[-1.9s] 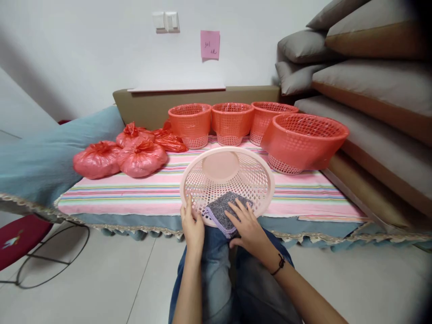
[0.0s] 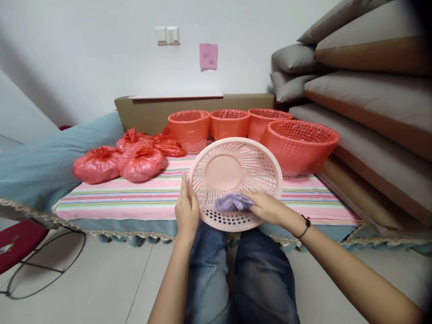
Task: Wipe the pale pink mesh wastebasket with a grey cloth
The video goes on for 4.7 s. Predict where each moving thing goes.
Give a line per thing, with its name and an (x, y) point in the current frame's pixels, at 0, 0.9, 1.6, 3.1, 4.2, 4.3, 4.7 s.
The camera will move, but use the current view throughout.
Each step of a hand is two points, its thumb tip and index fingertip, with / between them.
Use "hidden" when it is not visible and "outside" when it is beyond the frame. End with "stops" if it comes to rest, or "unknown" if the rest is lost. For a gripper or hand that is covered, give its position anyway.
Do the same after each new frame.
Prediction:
pale pink mesh wastebasket: (235, 183) (242, 181) (245, 182) (246, 177) (246, 181) (244, 181) (224, 179)
grey cloth with purple edging: (234, 202) (242, 216) (232, 197) (231, 207) (228, 210) (227, 210) (228, 215)
left hand: (195, 194)/(188, 175) (197, 181)/(195, 162) (214, 196)/(215, 190) (219, 194)/(211, 184) unknown
right hand: (249, 207)/(231, 199) (250, 234)/(228, 216) (237, 201)/(230, 193) (226, 221)/(220, 203) (223, 226)/(217, 203) (222, 226)/(215, 203) (239, 226)/(216, 221)

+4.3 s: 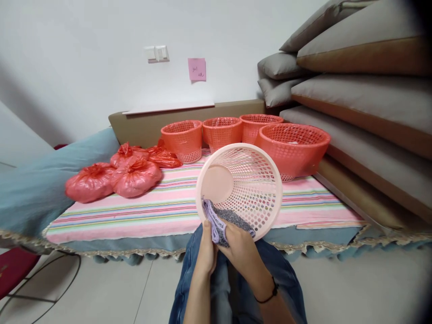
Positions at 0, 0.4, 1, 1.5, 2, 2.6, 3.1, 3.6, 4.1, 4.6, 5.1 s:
pale pink mesh wastebasket: (239, 190) (219, 190) (217, 189) (222, 191) (224, 192) (221, 190) (226, 191) (225, 191) (218, 191) (228, 191) (228, 193)
grey cloth with purple edging: (223, 222) (224, 228) (196, 222) (234, 225) (196, 219) (234, 223) (200, 206) (236, 220) (213, 226) (210, 211) (232, 226)
left hand: (204, 217)/(212, 210) (196, 219)/(205, 211) (183, 223)/(202, 213) (186, 218)/(201, 208) (186, 221)/(205, 213) (197, 218)/(204, 212) (194, 219)/(200, 212) (189, 218)/(198, 210) (184, 219)/(195, 213) (191, 215)/(202, 210) (190, 216)/(197, 209)
right hand: (219, 241)/(211, 217) (237, 240)/(213, 236) (215, 231)/(192, 218) (249, 230)/(226, 235) (211, 229)/(187, 215) (249, 236)/(225, 241) (212, 217)/(195, 199) (243, 228)/(219, 228) (227, 238)/(201, 234) (231, 226)/(205, 205) (241, 238)/(218, 234)

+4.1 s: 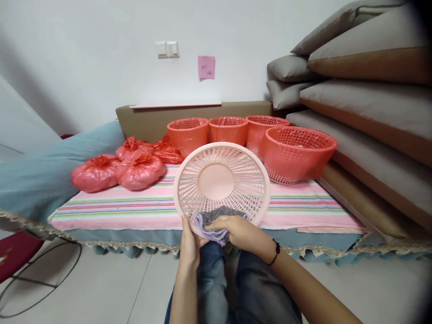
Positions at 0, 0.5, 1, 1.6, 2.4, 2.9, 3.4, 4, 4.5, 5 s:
pale pink mesh wastebasket: (222, 188) (232, 189) (233, 191) (235, 189) (236, 192) (237, 190) (239, 191) (238, 192) (247, 195) (241, 193)
grey cloth with purple edging: (216, 222) (215, 207) (235, 223) (206, 209) (210, 201) (221, 223) (254, 204) (254, 206) (219, 214) (265, 212)
left hand: (188, 214)/(199, 208) (195, 210)/(205, 206) (194, 211)/(201, 205) (197, 209)/(207, 207) (198, 208)/(200, 205) (198, 208)/(204, 204) (200, 208)/(203, 203) (197, 207)/(203, 205) (203, 208)/(210, 205) (197, 205)/(207, 204)
right hand: (230, 234)/(204, 229) (235, 223)/(210, 201) (244, 235)/(221, 230) (215, 221)/(200, 204) (221, 206)/(207, 200) (237, 232)/(213, 235) (252, 212)/(238, 208) (247, 219)/(240, 221) (232, 224)/(214, 219) (263, 228)/(246, 226)

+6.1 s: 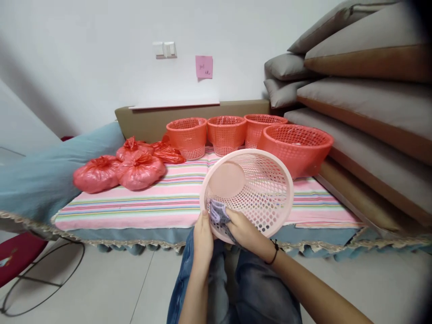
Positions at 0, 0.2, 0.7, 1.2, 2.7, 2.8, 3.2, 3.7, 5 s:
pale pink mesh wastebasket: (246, 194) (246, 192) (236, 189) (237, 182) (237, 190) (236, 189) (241, 191) (236, 189) (229, 187)
grey cloth with purple edging: (219, 213) (215, 208) (250, 216) (229, 213) (211, 208) (213, 214) (251, 208) (208, 207) (219, 217)
left hand: (205, 206)/(213, 204) (204, 205)/(213, 205) (196, 204)/(204, 203) (208, 202)/(202, 196) (198, 209)/(209, 205) (197, 209)/(209, 205) (201, 205)/(211, 204) (196, 206)/(206, 203) (189, 210)/(203, 209)
right hand: (228, 220)/(216, 215) (221, 217)/(208, 206) (251, 237)/(235, 227) (223, 234)/(216, 218) (207, 221)/(203, 204) (212, 227)/(204, 211) (242, 227)/(236, 217) (209, 221)/(200, 203) (230, 230)/(211, 220)

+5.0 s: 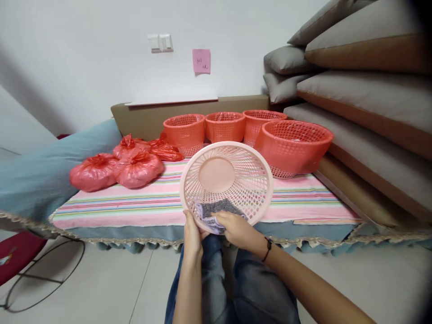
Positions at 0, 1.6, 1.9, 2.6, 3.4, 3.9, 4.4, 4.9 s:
grey cloth with purple edging: (216, 215) (207, 202) (224, 221) (213, 215) (211, 218) (210, 221) (228, 212) (202, 210)
right hand: (227, 228)/(208, 219) (197, 212)/(199, 191) (227, 241)/(217, 225) (218, 235)/(214, 217) (217, 240)/(209, 219) (221, 234)/(212, 226) (217, 221)/(217, 213) (205, 224)/(194, 213)

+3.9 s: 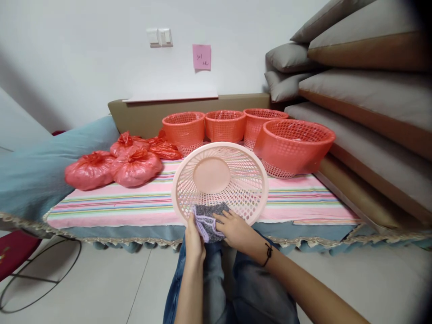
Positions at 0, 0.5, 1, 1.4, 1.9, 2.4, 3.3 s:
pale pink mesh wastebasket: (220, 185) (231, 189) (223, 185) (225, 186) (234, 192) (237, 194) (230, 190)
grey cloth with purple edging: (210, 221) (229, 212) (203, 211) (226, 190) (210, 201) (210, 206) (210, 217)
right hand: (221, 235)/(212, 226) (218, 222)/(217, 213) (206, 225)/(194, 214) (238, 197)/(222, 186) (210, 205)/(206, 202) unknown

